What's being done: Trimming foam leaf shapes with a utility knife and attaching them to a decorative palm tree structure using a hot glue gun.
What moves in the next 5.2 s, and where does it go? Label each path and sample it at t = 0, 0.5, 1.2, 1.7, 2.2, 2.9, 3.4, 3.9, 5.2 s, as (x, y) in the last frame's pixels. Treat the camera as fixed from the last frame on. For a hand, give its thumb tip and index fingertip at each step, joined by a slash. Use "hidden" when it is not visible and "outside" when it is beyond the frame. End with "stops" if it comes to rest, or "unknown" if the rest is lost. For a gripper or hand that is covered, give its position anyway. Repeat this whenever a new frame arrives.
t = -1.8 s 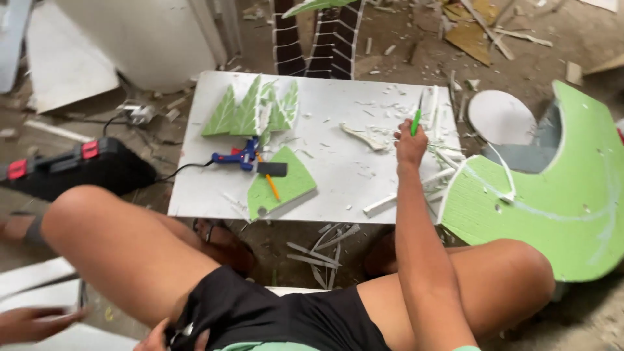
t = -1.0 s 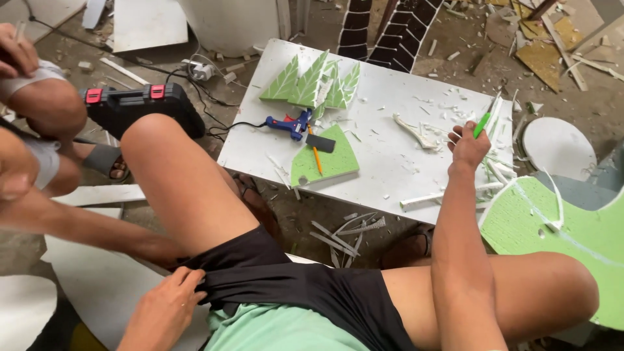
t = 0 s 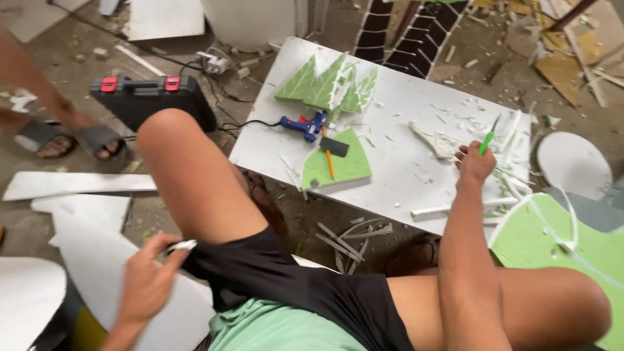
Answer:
green utility knife: (487, 140) (472, 150) (457, 132) (562, 150) (489, 186) (505, 178) (476, 112) (477, 146) (454, 140)
black sharpening stone: (333, 146) (333, 146) (333, 146) (333, 146) (333, 146) (333, 146) (333, 146) (333, 146) (402, 134)
green and white foam offcut: (430, 141) (430, 141) (451, 129) (477, 67) (477, 67) (477, 67) (477, 67) hidden hidden
long white foam strip: (439, 210) (439, 210) (439, 210) (439, 210) (528, 192) (602, 176) (602, 176) hidden hidden
left hand: (183, 255)/(181, 244) (203, 194)/(203, 177) (332, 92)/(339, 83) (338, 88)/(343, 82) (339, 84)/(343, 76) (343, 72)/(347, 66) (352, 49)/(356, 50) (339, 48)/(341, 50) (399, 136)/(391, 134)
right hand: (476, 143)/(470, 144) (464, 148)/(470, 147) (458, 140)/(467, 128) (557, 155)/(559, 160) (487, 193)/(499, 184) (503, 185)/(510, 181) (483, 122)/(480, 114) (490, 157)/(490, 148) (446, 144)/(453, 132)

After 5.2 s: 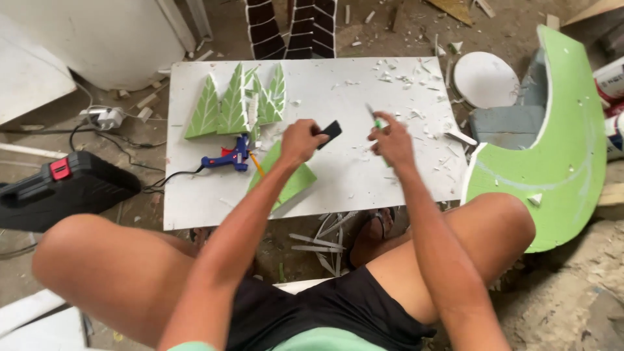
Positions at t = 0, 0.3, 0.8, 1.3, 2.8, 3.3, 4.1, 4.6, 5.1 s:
green utility knife: (377, 123) (356, 138) (349, 142) (364, 136) (383, 151) (366, 137) (378, 151) stops
black sharpening stone: (329, 134) (337, 137) (342, 134) stops
left hand: (326, 138)/(318, 137) (329, 147)/(325, 138) (336, 154)/(332, 141) (334, 156)/(334, 144) (332, 162)/(336, 144) stops
right hand: (372, 129)/(374, 115) (357, 147)/(351, 136) (366, 155)/(349, 143) (367, 142)/(365, 139) (364, 147)/(349, 138) (367, 140)/(364, 138) (353, 137)/(361, 142) (358, 144)/(347, 141) (356, 149)/(346, 149)

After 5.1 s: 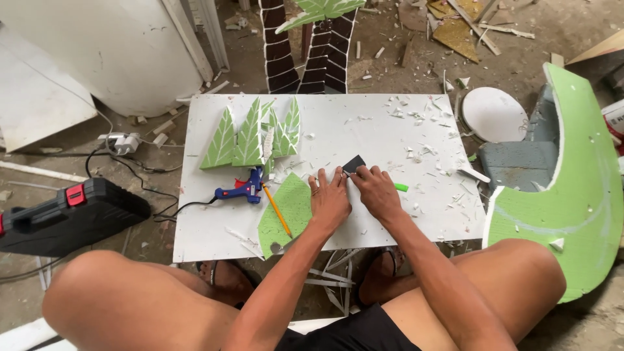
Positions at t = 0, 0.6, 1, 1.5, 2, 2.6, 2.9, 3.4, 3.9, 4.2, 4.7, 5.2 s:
green utility knife: (384, 183) (366, 165) (387, 190) (378, 161) (386, 180) (383, 161) (385, 162) (378, 149) (378, 143) (372, 155) (367, 167) (367, 167)
left hand: (338, 196)/(342, 175) (337, 197)/(341, 176) (338, 196)/(342, 176) (337, 196)/(342, 176) (341, 197)/(343, 175) (345, 164)/(350, 160) (338, 168)/(343, 129) (291, 121)/(303, 116) (197, 113)/(195, 122) (195, 121)/(188, 111) (184, 116)/(154, 90) (188, 99)/(170, 72)
right hand: (364, 180)/(353, 179) (363, 165)/(371, 169) (359, 172)/(366, 185) (378, 166)/(369, 157) (364, 175)/(350, 168) (380, 159)/(382, 152) (379, 151)/(381, 148) (374, 151)/(380, 148) (377, 155)/(380, 152) (377, 156)/(383, 148) (401, 132)/(400, 138) (427, 155)/(452, 132)

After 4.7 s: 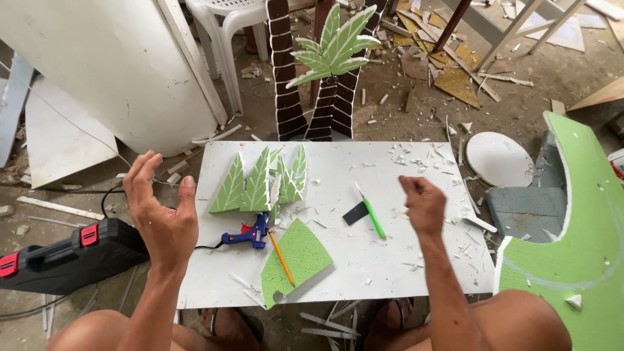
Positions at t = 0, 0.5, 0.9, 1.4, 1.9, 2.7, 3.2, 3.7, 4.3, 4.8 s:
foam palm tree structure: (324, 83) (324, 83) (324, 83) (326, 76) (333, 78) hidden hidden (546, 139) (475, 137) (444, 170)
left hand: (188, 176)/(161, 154) (194, 159)/(177, 135) (239, 88)/(234, 72) (271, 85)/(259, 65) (289, 86)/(284, 82) unknown
right hand: (402, 180)/(401, 185) (429, 205)/(453, 180) (400, 211)/(408, 194) (405, 220)/(411, 207) (404, 212)/(410, 200) (468, 189)/(465, 184) (496, 201)/(508, 202) (601, 229)/(540, 190) (619, 186)/outside (579, 210)/(577, 210)

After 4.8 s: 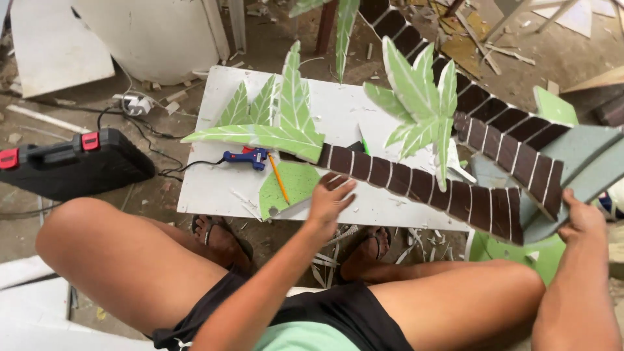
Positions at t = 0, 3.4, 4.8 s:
foam palm tree structure: (453, 141) (432, 139) (412, 135)
blue hot glue gun: (250, 157) (244, 160) (262, 240)
green foam leaf with white veins: (263, 102) (263, 102) (253, 117)
left hand: (352, 183)/(343, 175) (207, 168)/(218, 160) (247, 113)/(236, 102)
right hand: (573, 189)/(571, 190) (537, 160)/(553, 170) (255, 255)/(265, 235)

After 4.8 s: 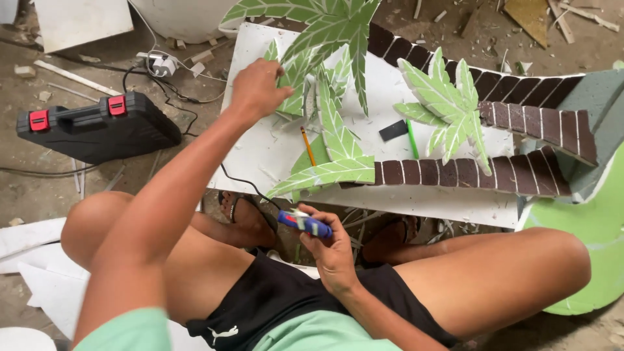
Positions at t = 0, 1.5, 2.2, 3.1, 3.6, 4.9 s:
blue hot glue gun: (306, 224) (239, 203) (259, 194) (268, 174) (273, 163) (273, 163)
green foam leaf with white veins: (292, 95) (290, 99) (283, 131) (293, 133) (293, 126) (307, 136)
left hand: (289, 91)/(279, 78) (285, 108)/(274, 106) (286, 145)/(276, 140) (293, 154)/(286, 147) (298, 147)/(289, 137) (310, 146)/(301, 143)
right hand: (302, 240)/(312, 221) (237, 192)/(240, 195) (254, 189)/(251, 191) (367, 185)/(384, 149) (363, 187)/(376, 155) (362, 184)/(372, 155)

